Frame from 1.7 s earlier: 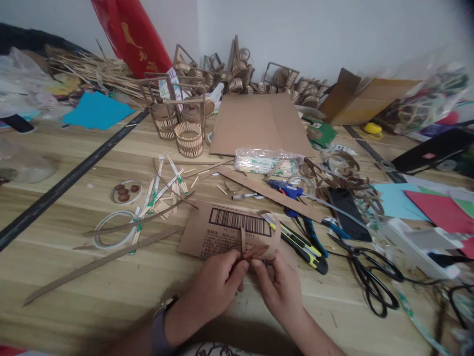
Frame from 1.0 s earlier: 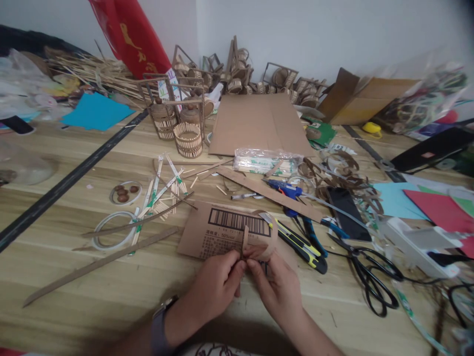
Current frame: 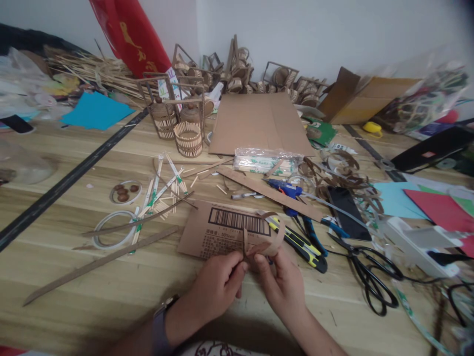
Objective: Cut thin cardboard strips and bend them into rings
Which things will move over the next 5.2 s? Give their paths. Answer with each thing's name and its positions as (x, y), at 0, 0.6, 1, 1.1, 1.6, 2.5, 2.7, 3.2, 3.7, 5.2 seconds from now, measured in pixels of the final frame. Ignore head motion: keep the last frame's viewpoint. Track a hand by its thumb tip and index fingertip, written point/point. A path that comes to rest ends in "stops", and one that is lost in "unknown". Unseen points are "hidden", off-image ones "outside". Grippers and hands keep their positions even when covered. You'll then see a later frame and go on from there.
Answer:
curled brown paper strip: (281, 229) (270, 227) (265, 225) (267, 225) (270, 225) (276, 227) stops
right hand: (257, 252)/(252, 255) (252, 257)/(249, 260) (248, 259)/(245, 259) (249, 258)/(246, 259) (252, 257)/(248, 258) (257, 253)/(251, 256) (258, 253)/(252, 256) (256, 253)/(251, 256) (255, 257)/(251, 259) (260, 251)/(251, 254)

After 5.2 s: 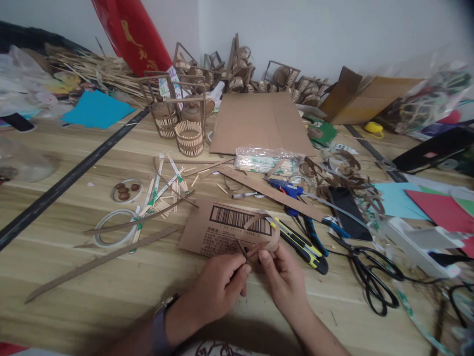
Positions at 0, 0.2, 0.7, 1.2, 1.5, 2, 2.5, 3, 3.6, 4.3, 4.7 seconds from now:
curled brown paper strip: (275, 226) (275, 225) (276, 226) (267, 223) (264, 222) (273, 223) (273, 222) (275, 223) (278, 224) stops
left hand: (248, 266)/(242, 290) (249, 267)/(242, 290) (249, 265)/(242, 284) (245, 262)/(240, 280) (245, 261)/(240, 280) (246, 264)/(242, 285) (247, 264)/(243, 287) (248, 266)/(244, 289) (250, 270)/(246, 293) (252, 274)/(247, 297) (247, 264)/(241, 282)
right hand: (261, 250)/(252, 254) (262, 248)/(254, 252) (259, 251)/(253, 256) (253, 254)/(250, 258) (251, 255)/(247, 258) (255, 251)/(249, 257) (256, 250)/(250, 256) (258, 249)/(250, 255) (262, 249)/(254, 256) (263, 246)/(255, 249) (258, 256)/(253, 259)

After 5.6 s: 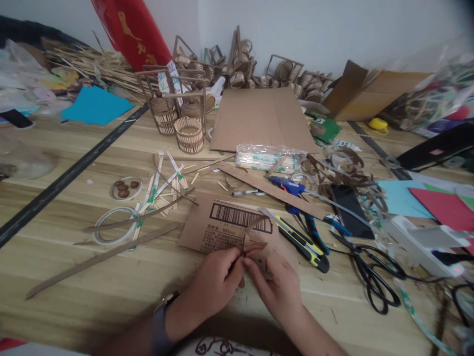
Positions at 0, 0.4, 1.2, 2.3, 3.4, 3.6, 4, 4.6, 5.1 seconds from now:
left hand: (243, 259)/(239, 278) (246, 261)/(240, 284) (247, 265)/(243, 290) (245, 258)/(240, 278) (246, 259)/(239, 280) (246, 260)/(238, 281) (245, 265)/(241, 282) (245, 264)/(241, 283) (248, 267)/(244, 289)
right hand: (248, 257)/(246, 260) (254, 252)/(251, 256) (257, 250)/(254, 253) (251, 256)/(248, 258) (249, 255)/(248, 257) (250, 254)/(249, 259) (249, 253)/(251, 265) (249, 252)/(250, 262) (257, 249)/(252, 257)

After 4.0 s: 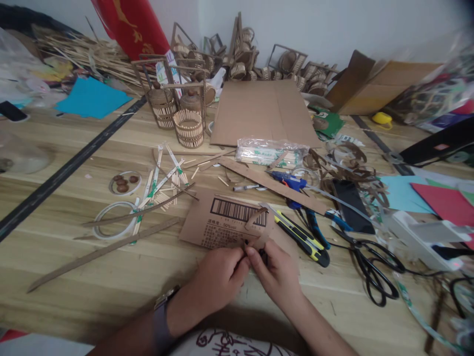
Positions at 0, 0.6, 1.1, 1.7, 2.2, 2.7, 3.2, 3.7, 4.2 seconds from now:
curled brown paper strip: (267, 214) (267, 214) (281, 218) (288, 219) (283, 220) (286, 219) (289, 218) (281, 215) (283, 217)
right hand: (250, 247)/(252, 259) (250, 246)/(251, 257) (258, 244)/(253, 252) (260, 246)/(254, 252) (250, 252)/(246, 251) (256, 248)/(252, 254) (261, 247)/(255, 250) (255, 249)/(251, 251) (256, 248)/(252, 248)

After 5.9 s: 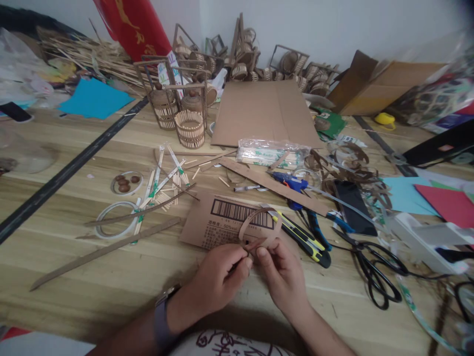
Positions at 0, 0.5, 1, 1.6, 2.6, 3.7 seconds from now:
right hand: (258, 246)/(252, 249) (257, 250)/(253, 252) (252, 248)/(247, 250) (255, 248)/(250, 250) (260, 242)/(257, 250) (279, 230)/(272, 242)

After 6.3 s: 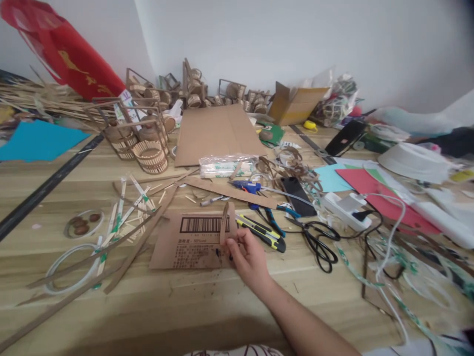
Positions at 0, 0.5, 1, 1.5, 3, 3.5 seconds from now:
curled brown paper strip: (224, 220) (314, 232) (426, 247) hidden hidden hidden
cardboard piece with printed barcode: (201, 239) (201, 239) (201, 239) (210, 240) (211, 223) (211, 266)
yellow and black utility knife: (261, 231) (261, 231) (261, 231) (253, 224) (258, 232) hidden

